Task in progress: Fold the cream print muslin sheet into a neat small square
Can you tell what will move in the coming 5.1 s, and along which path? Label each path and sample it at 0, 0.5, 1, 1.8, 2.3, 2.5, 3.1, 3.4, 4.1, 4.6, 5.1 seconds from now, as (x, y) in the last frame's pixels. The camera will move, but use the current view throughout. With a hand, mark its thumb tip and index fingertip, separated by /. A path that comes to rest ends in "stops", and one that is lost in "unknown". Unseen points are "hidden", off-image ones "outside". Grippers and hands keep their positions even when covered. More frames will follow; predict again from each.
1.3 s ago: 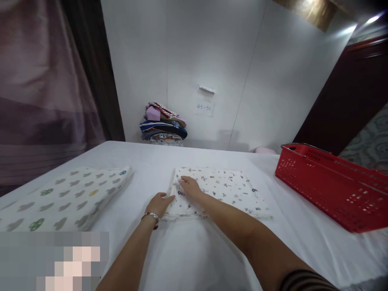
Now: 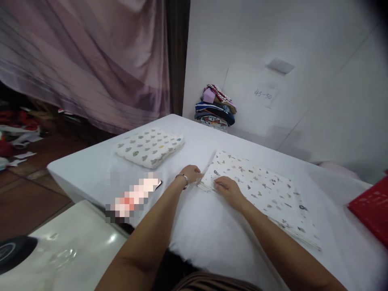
left hand: (203, 177)/(200, 175) (200, 184)/(199, 184) (202, 184)/(200, 185) (201, 186)/(199, 186) (202, 186)/(200, 185) (201, 185)/(199, 185) (201, 181)/(198, 184) (202, 186)/(198, 186) (200, 184)/(197, 186) stops
right hand: (217, 184)/(214, 183) (210, 186)/(207, 187) (211, 186)/(207, 188) (211, 187)/(208, 189) (211, 187)/(209, 189) (211, 187)/(209, 189) (210, 186)/(208, 188) stops

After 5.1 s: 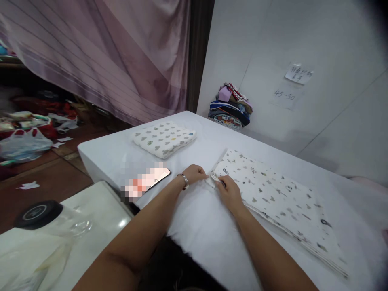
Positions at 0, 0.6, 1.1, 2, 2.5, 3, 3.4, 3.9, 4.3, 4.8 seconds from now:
cream print muslin sheet: (275, 200) (273, 197) (269, 193) (270, 191) (266, 188) stops
left hand: (209, 177)/(204, 179) (209, 179)/(206, 182) (210, 174)/(207, 179) (223, 162)/(220, 160) (222, 167)/(225, 165) (224, 163)/(222, 162) (221, 157)/(222, 159) (227, 157)/(224, 157) (226, 154)/(224, 154) (228, 152)/(225, 152)
right hand: (218, 181)/(217, 181) (213, 186)/(213, 182) (221, 181)/(220, 181) (216, 187)/(211, 180) (233, 161)/(230, 157) (231, 160)/(233, 155) (230, 159)/(232, 155) (232, 159)/(232, 154) (233, 159)/(235, 153) (235, 159)/(238, 152)

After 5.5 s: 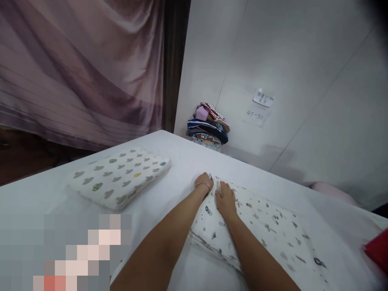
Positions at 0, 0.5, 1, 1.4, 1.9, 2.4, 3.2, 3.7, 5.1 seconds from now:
cream print muslin sheet: (256, 227) (256, 227) (255, 226) (256, 229) (262, 234) (270, 250) (268, 253) (270, 257) (273, 259)
left hand: (213, 178)/(208, 178) (212, 176)/(208, 170) (210, 175)/(208, 176) (206, 196)/(204, 193) (195, 218)/(195, 211) (189, 228)/(186, 230) (190, 233)/(182, 234) (191, 230)/(184, 234) (189, 241)/(184, 238)

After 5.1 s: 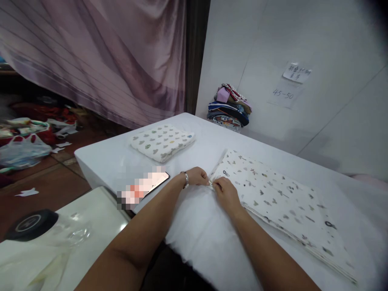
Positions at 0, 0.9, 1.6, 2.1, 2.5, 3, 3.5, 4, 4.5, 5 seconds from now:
left hand: (210, 185)/(206, 184) (208, 181)/(203, 182) (209, 182)/(204, 183) (209, 185)/(202, 185) (208, 181)/(203, 183) (207, 181)/(203, 183) (208, 184)/(206, 185) (212, 184)/(210, 175) stops
right hand: (215, 184)/(213, 186) (216, 183)/(215, 185) (213, 186)/(213, 185) (216, 183)/(215, 183) (216, 184)/(215, 183) (218, 183)/(216, 181) (218, 183)/(216, 180) (216, 183)/(214, 182) (218, 192)/(212, 185) (238, 200)/(232, 198)

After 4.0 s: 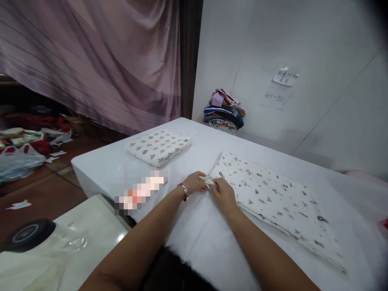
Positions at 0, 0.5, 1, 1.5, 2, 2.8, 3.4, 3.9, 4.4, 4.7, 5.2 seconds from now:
left hand: (209, 186)/(206, 177) (210, 180)/(205, 176) (207, 181)/(204, 177) (206, 181)/(204, 178) (207, 181)/(204, 178) (207, 181)/(203, 178) (207, 181)/(204, 179) (207, 183)/(206, 178) (229, 200)/(229, 202) stops
right hand: (213, 185)/(211, 184) (215, 193)/(209, 187) (234, 199)/(228, 199) (234, 200)/(229, 200) (235, 199)/(230, 200) stops

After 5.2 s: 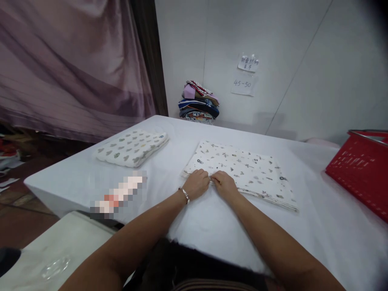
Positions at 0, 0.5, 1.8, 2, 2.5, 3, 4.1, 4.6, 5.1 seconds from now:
right hand: (214, 179)/(210, 180) (214, 180)/(209, 180) (234, 185)/(232, 188) (236, 183)/(233, 185) (237, 185)/(233, 187) (237, 183)/(232, 185) (235, 184)/(232, 185) stops

